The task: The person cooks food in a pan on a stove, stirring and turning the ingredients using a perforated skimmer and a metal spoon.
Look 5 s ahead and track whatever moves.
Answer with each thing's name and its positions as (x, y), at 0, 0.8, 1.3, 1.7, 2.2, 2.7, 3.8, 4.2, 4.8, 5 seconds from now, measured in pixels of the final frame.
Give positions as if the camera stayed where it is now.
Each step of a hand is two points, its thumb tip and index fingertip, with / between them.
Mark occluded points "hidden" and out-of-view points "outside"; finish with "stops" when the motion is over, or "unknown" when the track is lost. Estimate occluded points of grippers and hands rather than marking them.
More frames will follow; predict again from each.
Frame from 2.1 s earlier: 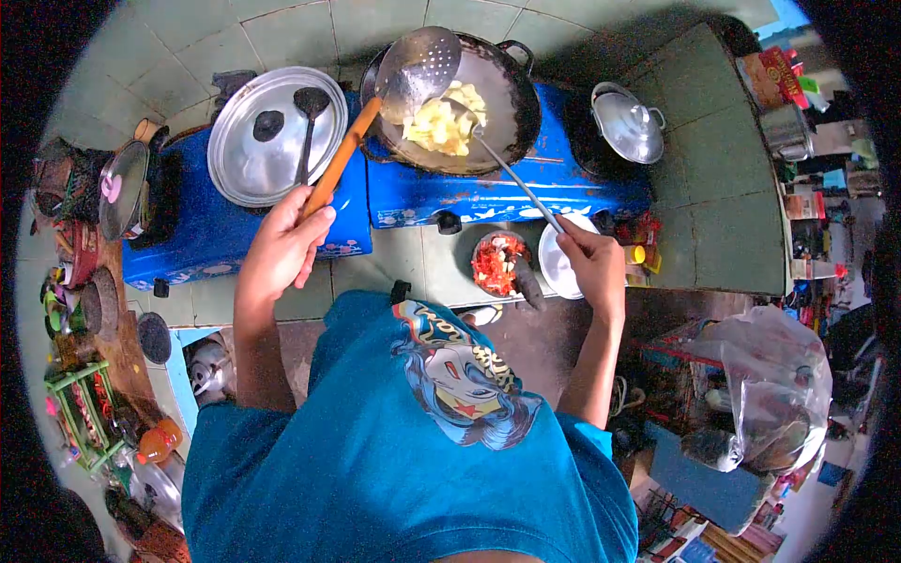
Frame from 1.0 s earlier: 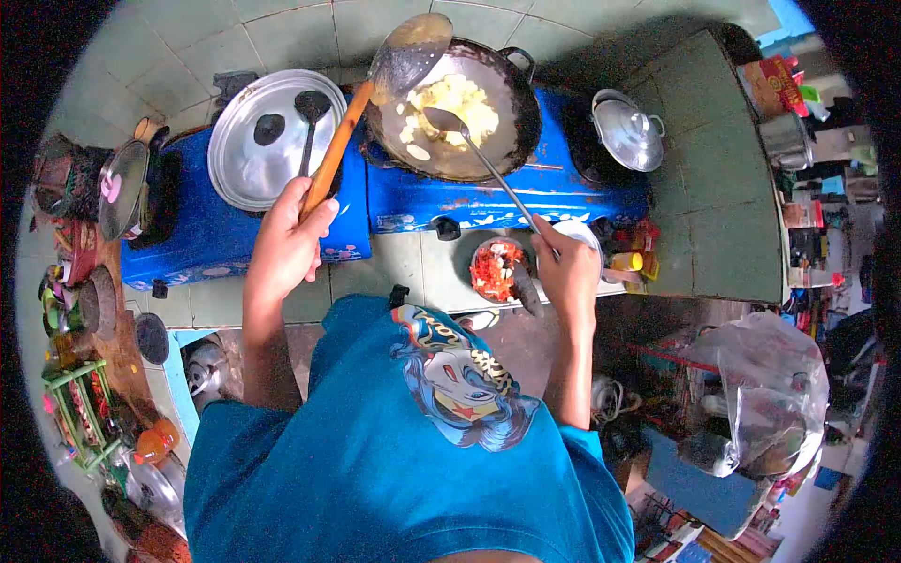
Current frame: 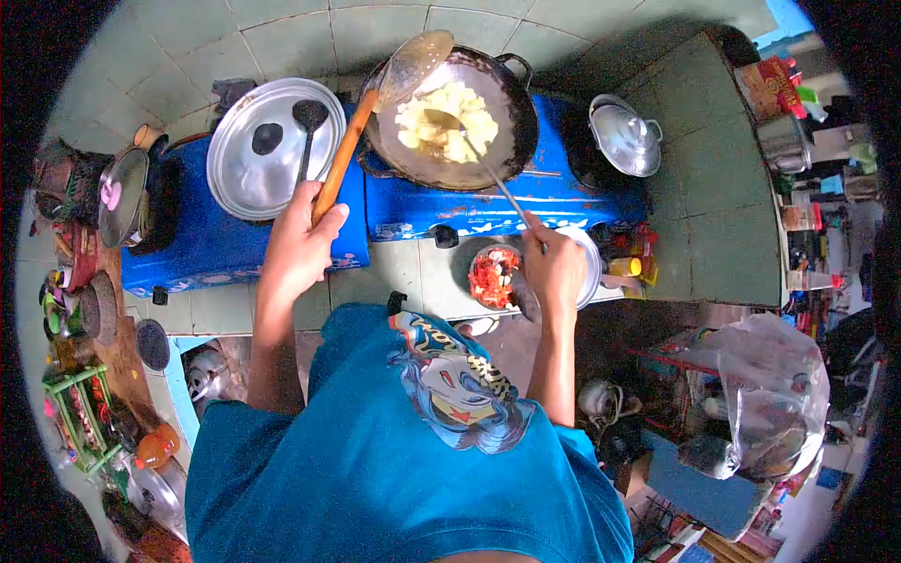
perforated skimmer with wooden handle: (372, 94) (386, 89) (393, 105) (376, 119) (367, 104) (371, 97) (374, 96) (378, 82) (391, 99) (383, 110)
long metal spoon: (486, 166) (536, 143) (490, 167) (499, 187) (491, 167) (482, 163) (488, 167) (530, 141) (489, 162) (498, 169)
pale yellow food pieces: (446, 121) (449, 123) (437, 130) (437, 140) (447, 128) (447, 116) (449, 122) (451, 120) (439, 125) (442, 130)
left hand: (346, 208)/(333, 196) (363, 185)/(346, 179) (361, 201)/(358, 200) (330, 231)/(327, 222) (327, 223)/(323, 210) (343, 210)/(329, 200) (344, 207)/(330, 199) (349, 184)/(335, 176) (362, 183)/(360, 182) (341, 202)/(344, 197)
right hand: (525, 232)/(527, 214) (555, 203)/(559, 194) (532, 230)/(534, 217) (553, 258)/(554, 234) (534, 239)/(530, 218) (528, 226)/(531, 207) (532, 227)/(531, 209) (559, 203)/(562, 189) (532, 216)/(530, 206) (549, 234)/(547, 221)

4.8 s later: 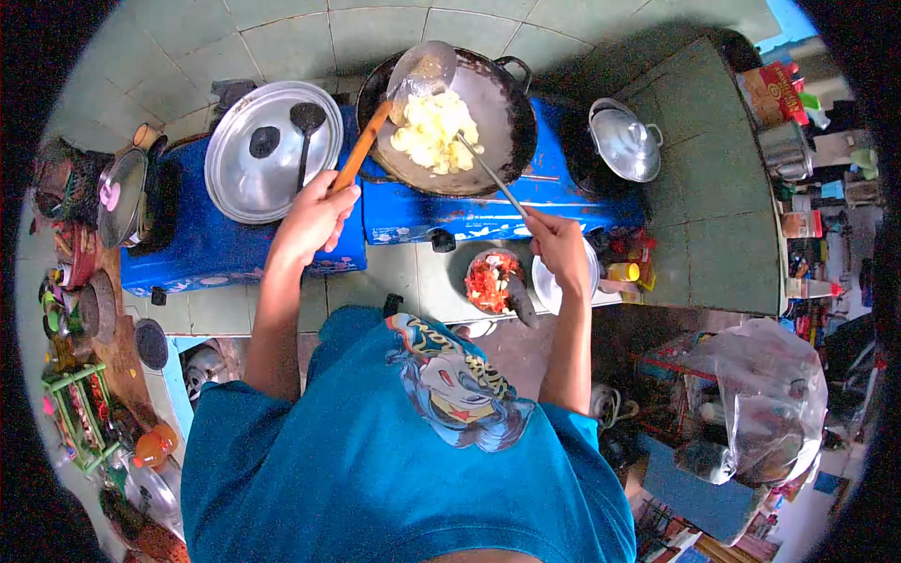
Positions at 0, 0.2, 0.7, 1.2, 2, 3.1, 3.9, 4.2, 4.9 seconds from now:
perforated skimmer with wooden handle: (387, 104) (378, 115) (370, 138) (344, 102) (358, 99) (363, 96) (383, 107) (371, 123) (350, 103)
long metal spoon: (486, 167) (494, 175) (513, 200) (480, 177) (493, 157) (494, 161) (481, 166) (500, 184) (481, 161)
pale yellow food pieces: (435, 131) (437, 136) (443, 151) (447, 126) (447, 131) (443, 127) (430, 133) (437, 149) (443, 122)
left hand: (357, 188)/(355, 188) (336, 208)/(340, 203) (306, 247)/(305, 237) (302, 219)/(302, 212) (325, 212)/(316, 203) (333, 203)/(324, 197) (348, 194)/(348, 191) (317, 226)/(317, 221) (311, 219)/(309, 210)
right hand: (528, 222)/(527, 211) (545, 241)/(543, 228) (583, 286)/(583, 260) (535, 249)/(534, 228) (532, 226)/(534, 208) (538, 226)/(540, 208) (527, 227)/(526, 215) (554, 260)/(555, 239) (529, 238)/(526, 214)

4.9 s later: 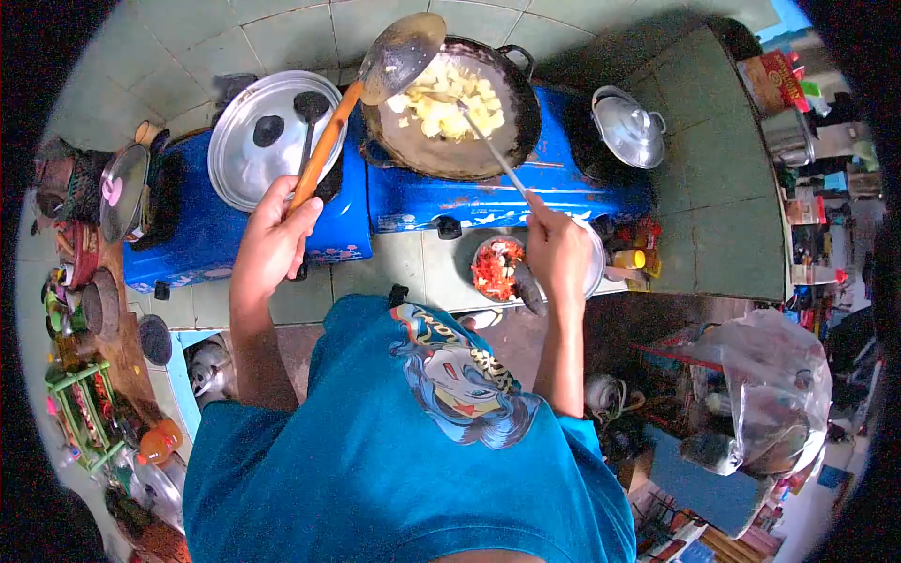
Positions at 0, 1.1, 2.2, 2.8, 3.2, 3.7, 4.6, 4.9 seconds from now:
perforated skimmer with wooden handle: (356, 86) (359, 83) (360, 89) (366, 88) (369, 89) (370, 95) (370, 81) (376, 84)
long metal spoon: (487, 144) (482, 139) (496, 146) (493, 143) (480, 146) (516, 153) (487, 136) (486, 145)
left hand: (317, 200)/(315, 192) (330, 194)/(322, 183) (333, 198)/(326, 191) (339, 199)/(330, 193) (340, 197)/(331, 189) (341, 209)/(330, 199) (345, 200)/(335, 191) (347, 201)/(340, 190)
right hand: (537, 220)/(534, 195) (527, 212)/(526, 192) (531, 216)/(531, 198) (530, 215)/(529, 200) (524, 213)/(523, 195) (547, 229)/(550, 226) (527, 198)/(527, 195) (529, 211)/(531, 212)

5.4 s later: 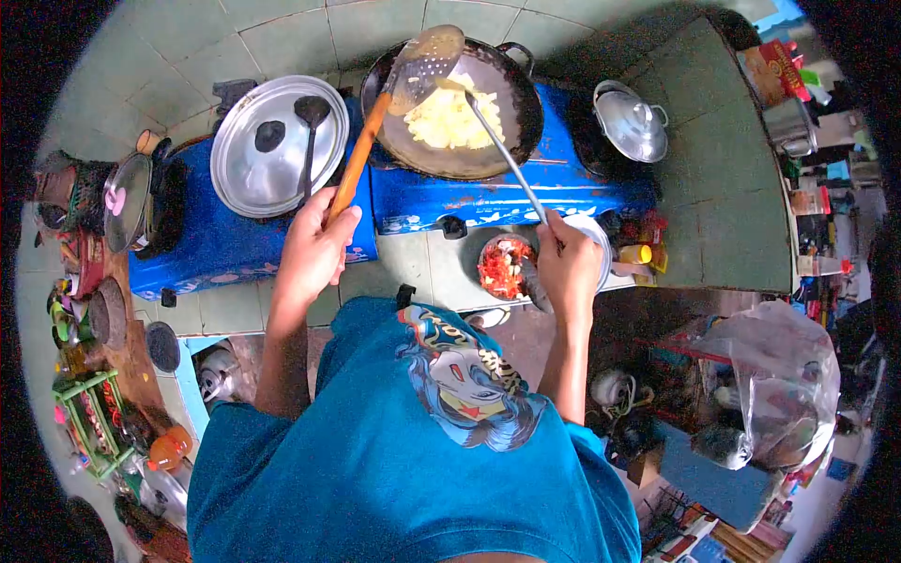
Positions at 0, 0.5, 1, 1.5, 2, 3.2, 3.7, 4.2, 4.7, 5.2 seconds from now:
perforated skimmer with wooden handle: (386, 96) (377, 90) (364, 92) (364, 90) (363, 87) (368, 76) (372, 81) stops
long metal spoon: (498, 144) (501, 156) (491, 170) (495, 149) (488, 139) (488, 136) (498, 146) (489, 132) (511, 141) (508, 163)
left hand: (358, 209)/(355, 198) (350, 203)/(350, 189) (343, 208)/(339, 197) (346, 205)/(339, 193) (341, 205)/(336, 191) (347, 196)/(352, 186) stops
right hand: (544, 228)/(544, 213) (553, 240)/(557, 220) (535, 237)/(539, 219) (541, 212)/(540, 213) (535, 196)/(538, 198) (526, 202)/(525, 196) (539, 210)/(539, 204) (529, 190)/(527, 185) (539, 206)/(541, 198) (547, 232)/(547, 220)

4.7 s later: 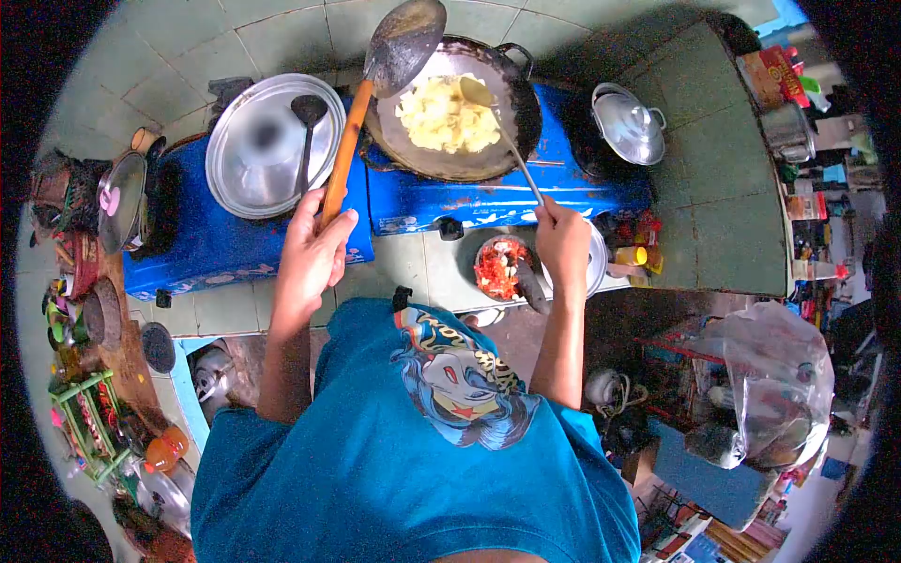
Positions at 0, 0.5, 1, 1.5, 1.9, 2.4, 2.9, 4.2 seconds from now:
long metal spoon: (511, 144) (507, 167) (491, 175) (485, 157) (479, 146) (473, 135) (480, 141) (516, 154)
right hand: (538, 210)/(539, 202) (546, 236)/(545, 223) (546, 245)/(545, 232) (527, 218)/(527, 216) (519, 213)/(518, 201) (512, 201)/(511, 191) (523, 202)/(521, 196) (547, 220)/(547, 214)

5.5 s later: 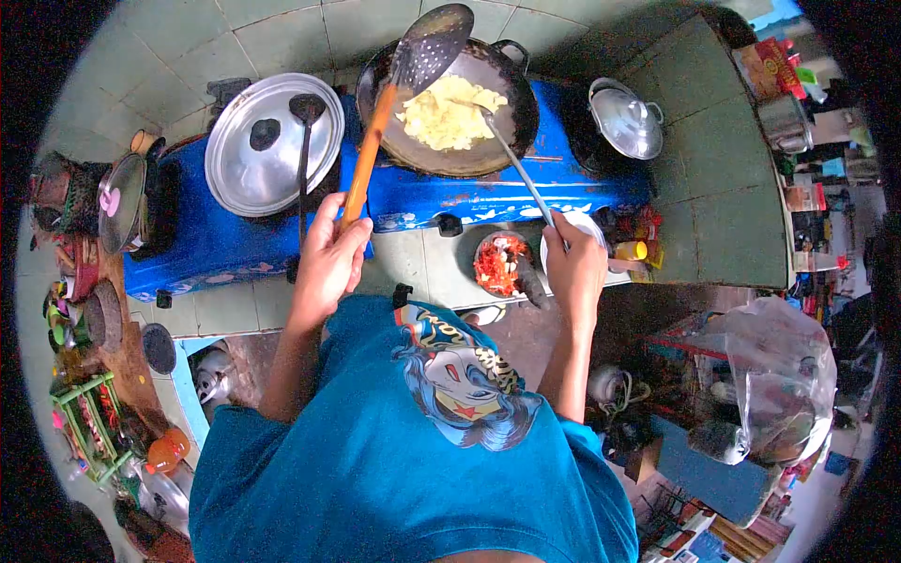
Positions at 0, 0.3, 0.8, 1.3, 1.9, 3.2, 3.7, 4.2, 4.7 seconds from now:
perforated skimmer with wooden handle: (390, 89) (393, 87) (408, 97) (380, 82) (361, 78) (345, 77) (360, 78) stops
long metal spoon: (511, 156) (497, 164) (494, 167) (490, 152) (504, 147) (496, 143) (482, 130) (483, 138) (488, 148)
left hand: (369, 220)/(365, 205) (364, 220)/(361, 200) (369, 222)/(368, 202) (355, 212)/(352, 190) (341, 209)/(337, 188) stops
right hand: (552, 229)/(554, 214) (552, 242)/(554, 219) (553, 245)/(554, 222) (538, 221)/(539, 206) (539, 209)/(544, 198) (541, 204)/(543, 185) (521, 195)/(521, 185) (533, 211)/(533, 208) (529, 209)/(527, 206)

